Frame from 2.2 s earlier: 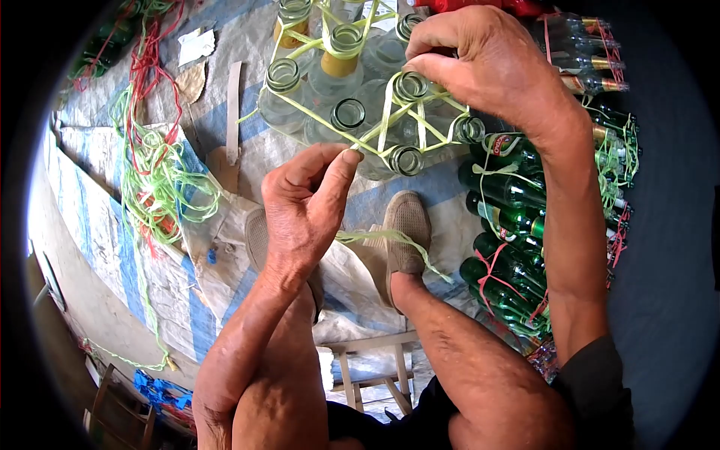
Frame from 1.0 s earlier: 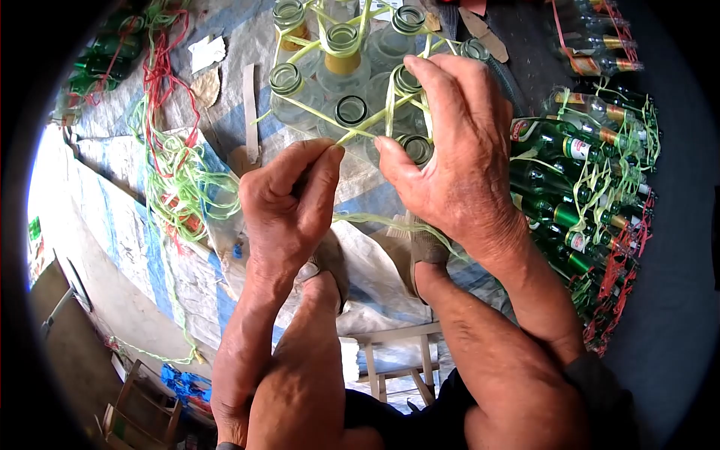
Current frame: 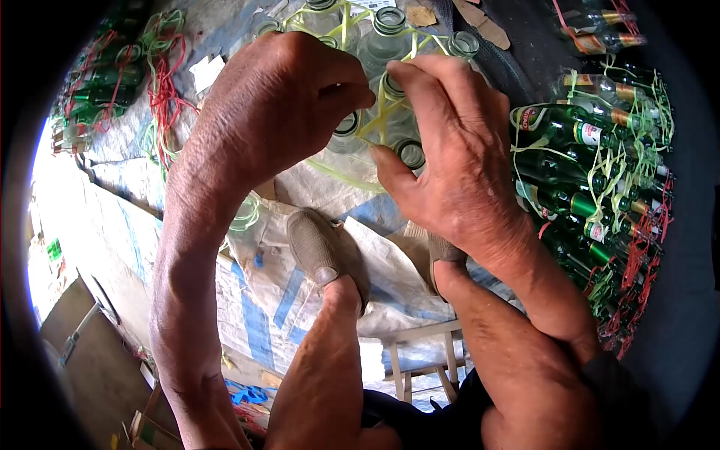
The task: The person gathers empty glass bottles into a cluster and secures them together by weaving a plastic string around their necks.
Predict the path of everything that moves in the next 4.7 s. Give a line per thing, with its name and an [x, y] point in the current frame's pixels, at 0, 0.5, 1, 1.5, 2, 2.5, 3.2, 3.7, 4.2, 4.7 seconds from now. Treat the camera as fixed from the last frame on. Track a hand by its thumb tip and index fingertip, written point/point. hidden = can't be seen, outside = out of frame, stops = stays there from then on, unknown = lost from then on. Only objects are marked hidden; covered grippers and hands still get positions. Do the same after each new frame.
yellow-green plastic string: [379, 117] [375, 119] [374, 119] [374, 111] [376, 114] [311, 127] [309, 132] [315, 137] [322, 129] [323, 125]
left hand: [359, 95]/[348, 92] [348, 85]/[334, 85] [332, 81]/[323, 80] [314, 101]/[308, 96] [312, 118]/[306, 118] [307, 136]/[306, 127] [309, 148]/[306, 133] [307, 156]/[305, 145] [317, 140]/[316, 132] [317, 135]/[318, 130]
right hand: [392, 150]/[396, 76] [392, 149]/[394, 75] [379, 141]/[391, 73] [381, 121]/[392, 83] [375, 122]/[373, 68] [374, 122]/[373, 73] [374, 124]/[367, 77] [372, 126]/[363, 77] [369, 128]/[344, 82] [375, 110]/[310, 102]

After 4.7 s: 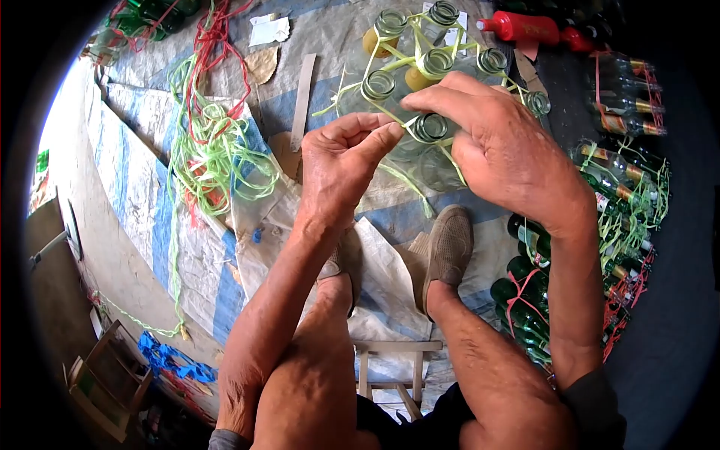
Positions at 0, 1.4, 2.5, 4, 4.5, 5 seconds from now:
yellow-green plastic string: [405, 125] [403, 120] [415, 111] [426, 90] [435, 82] [432, 78]
left hand: [399, 131]/[395, 127] [401, 112]/[390, 135] [400, 116]/[398, 131] [407, 113]/[408, 110] [425, 99]/[423, 105] [424, 96]/[425, 112]
right hand: [471, 133]/[419, 100] [451, 119]/[417, 96] [448, 94]/[445, 87] [473, 42]/[462, 27] [473, 34]/[465, 22] [455, 19]/[439, 14]

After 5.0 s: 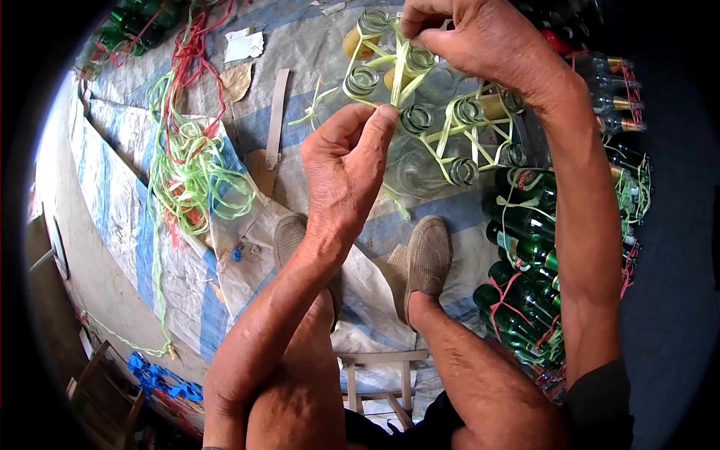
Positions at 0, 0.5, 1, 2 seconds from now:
yellow-green plastic string: [399, 92] [384, 109] [379, 117] [376, 120]
left hand: [391, 112]/[393, 127] [365, 128]/[369, 132] [354, 128]/[352, 124] [343, 130]/[325, 95]
right hand: [421, 31]/[405, 26] [413, 43]/[409, 40] [432, 170]/[444, 123] [425, 207]/[450, 171]

